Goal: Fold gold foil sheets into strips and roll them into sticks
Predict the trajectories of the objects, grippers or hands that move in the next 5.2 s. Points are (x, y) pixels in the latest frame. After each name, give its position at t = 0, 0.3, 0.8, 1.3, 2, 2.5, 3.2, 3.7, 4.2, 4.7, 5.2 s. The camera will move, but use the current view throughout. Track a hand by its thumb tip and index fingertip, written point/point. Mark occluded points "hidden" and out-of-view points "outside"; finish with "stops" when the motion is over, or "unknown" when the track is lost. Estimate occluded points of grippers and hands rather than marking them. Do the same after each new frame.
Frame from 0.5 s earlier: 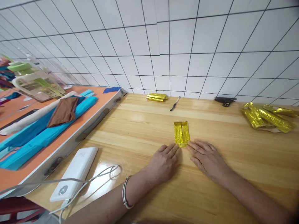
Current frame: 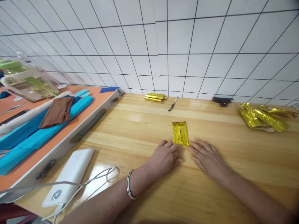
folded gold foil sheet: (181, 134) (181, 133) (181, 135) (175, 140) (177, 145) (178, 144) (179, 134) (178, 134) (178, 134) (179, 134) (177, 135)
left hand: (183, 161)/(182, 151) (182, 160)/(180, 154) (177, 161)/(182, 151) (195, 178)/(197, 162) (163, 152)/(170, 142) (167, 153)/(171, 142) (169, 137)/(173, 133) (167, 138)/(171, 129) (167, 137)/(171, 133) (169, 138)/(173, 131) (178, 147)/(174, 130)
right hand: (195, 157)/(189, 147) (187, 157)/(183, 148) (194, 158)/(187, 148) (193, 146)/(188, 140) (190, 145)/(187, 137) (190, 145)/(186, 137) (191, 136)/(189, 128) (190, 138)/(186, 130) (190, 137)/(186, 129) (190, 137)/(185, 129) (180, 142)/(176, 128)

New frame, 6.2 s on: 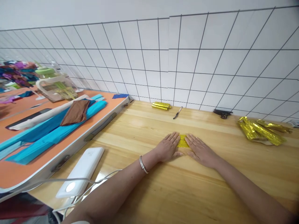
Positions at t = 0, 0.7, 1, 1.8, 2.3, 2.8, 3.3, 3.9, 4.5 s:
left hand: (183, 154)/(181, 137) (175, 153)/(176, 140) (175, 149)/(177, 141) (173, 146)/(175, 144) (172, 144)/(173, 144) (172, 145)/(173, 145) (171, 145)/(173, 145) (172, 146)/(174, 145) (172, 143)/(172, 146)
right hand: (188, 153)/(185, 137) (189, 153)/(186, 138) (195, 149)/(193, 135) (195, 148)/(190, 138) (195, 147)/(193, 136) (197, 148)/(192, 145) (196, 146)/(193, 146) stops

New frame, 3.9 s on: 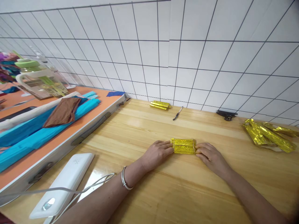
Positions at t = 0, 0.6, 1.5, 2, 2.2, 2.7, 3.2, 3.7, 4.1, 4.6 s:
left hand: (172, 153)/(174, 152) (171, 150)/(171, 152) (171, 149)/(170, 150) (171, 148)/(169, 149) (171, 149)/(169, 150) (171, 149)/(170, 148) (173, 153)/(179, 153) (175, 159)/(180, 156) (174, 163)/(182, 155) (174, 163)/(183, 154)
right hand: (199, 154)/(196, 154) (198, 153)/(197, 154) (197, 152)/(197, 153) (197, 152)/(197, 153) (197, 152)/(198, 153) (197, 151)/(200, 151) (198, 152)/(197, 150) (199, 152)/(195, 150) (201, 153)/(190, 150) (199, 155)/(186, 154)

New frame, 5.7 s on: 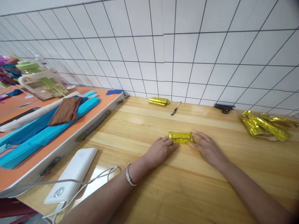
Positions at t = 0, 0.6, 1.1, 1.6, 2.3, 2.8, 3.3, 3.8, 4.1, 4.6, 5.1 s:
folded gold foil sheet: (181, 138) (182, 137) (181, 137) (181, 138) (181, 140) (181, 141) (181, 143) stops
left hand: (173, 149)/(180, 144) (173, 147)/(175, 147) (171, 143)/(175, 144) (169, 143)/(174, 143) (169, 147)/(172, 146) (168, 147)/(174, 146) (168, 144)/(170, 144) (167, 142)/(169, 142) (167, 141)/(169, 140) (167, 141)/(169, 140) (168, 141)/(167, 142)
right hand: (202, 146)/(189, 142) (198, 146)/(195, 145) (196, 144)/(193, 142) (196, 144)/(192, 142) (195, 147)/(192, 146) (197, 147)/(192, 147) (197, 150)/(193, 147) (195, 145)/(194, 148) (194, 143)/(195, 148) (194, 143)/(195, 145) (195, 144)/(196, 144)

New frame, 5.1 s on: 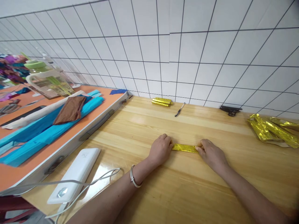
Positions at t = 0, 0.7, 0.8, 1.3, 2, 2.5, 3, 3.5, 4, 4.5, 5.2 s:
left hand: (172, 144)/(171, 145) (165, 148)/(171, 148) (166, 149)/(171, 149) (168, 144)/(171, 140) (171, 145)/(174, 145) (171, 147)/(170, 149) (173, 153)/(171, 155) (173, 154)/(176, 154) (178, 150)/(175, 151) (179, 155)/(183, 153) (177, 167)/(181, 152)
right hand: (199, 148)/(200, 148) (200, 151)/(196, 147) (200, 150)/(197, 147) (204, 151)/(201, 150) (203, 151)/(197, 152) (203, 154)/(199, 157) (199, 159)/(198, 159) (197, 157)/(200, 160) (193, 155)/(197, 158) (196, 157)/(183, 150) (206, 161)/(193, 152)

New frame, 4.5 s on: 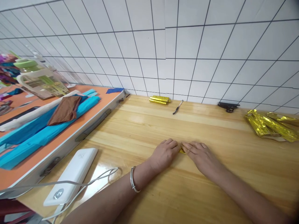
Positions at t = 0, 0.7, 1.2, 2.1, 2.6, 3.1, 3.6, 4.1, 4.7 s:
folded gold foil sheet: (183, 149) (185, 150) (184, 149) (187, 151) (188, 155) (197, 157) (196, 151) (195, 146) (195, 145)
left hand: (177, 152)/(181, 150) (175, 164)/(179, 149) (175, 149)/(174, 143) (174, 150)/(172, 150) (180, 155)/(181, 154) (194, 157)/(193, 160) (188, 149)/(180, 154) (183, 142)/(181, 147) (181, 140)/(177, 146)
right hand: (194, 154)/(181, 147) (205, 157)/(191, 149) (196, 152)/(196, 149) (201, 152)/(198, 152) (199, 154)/(196, 155) (202, 159)/(199, 161) (208, 149)/(207, 153) (210, 146)/(208, 150) (211, 144)/(210, 149)

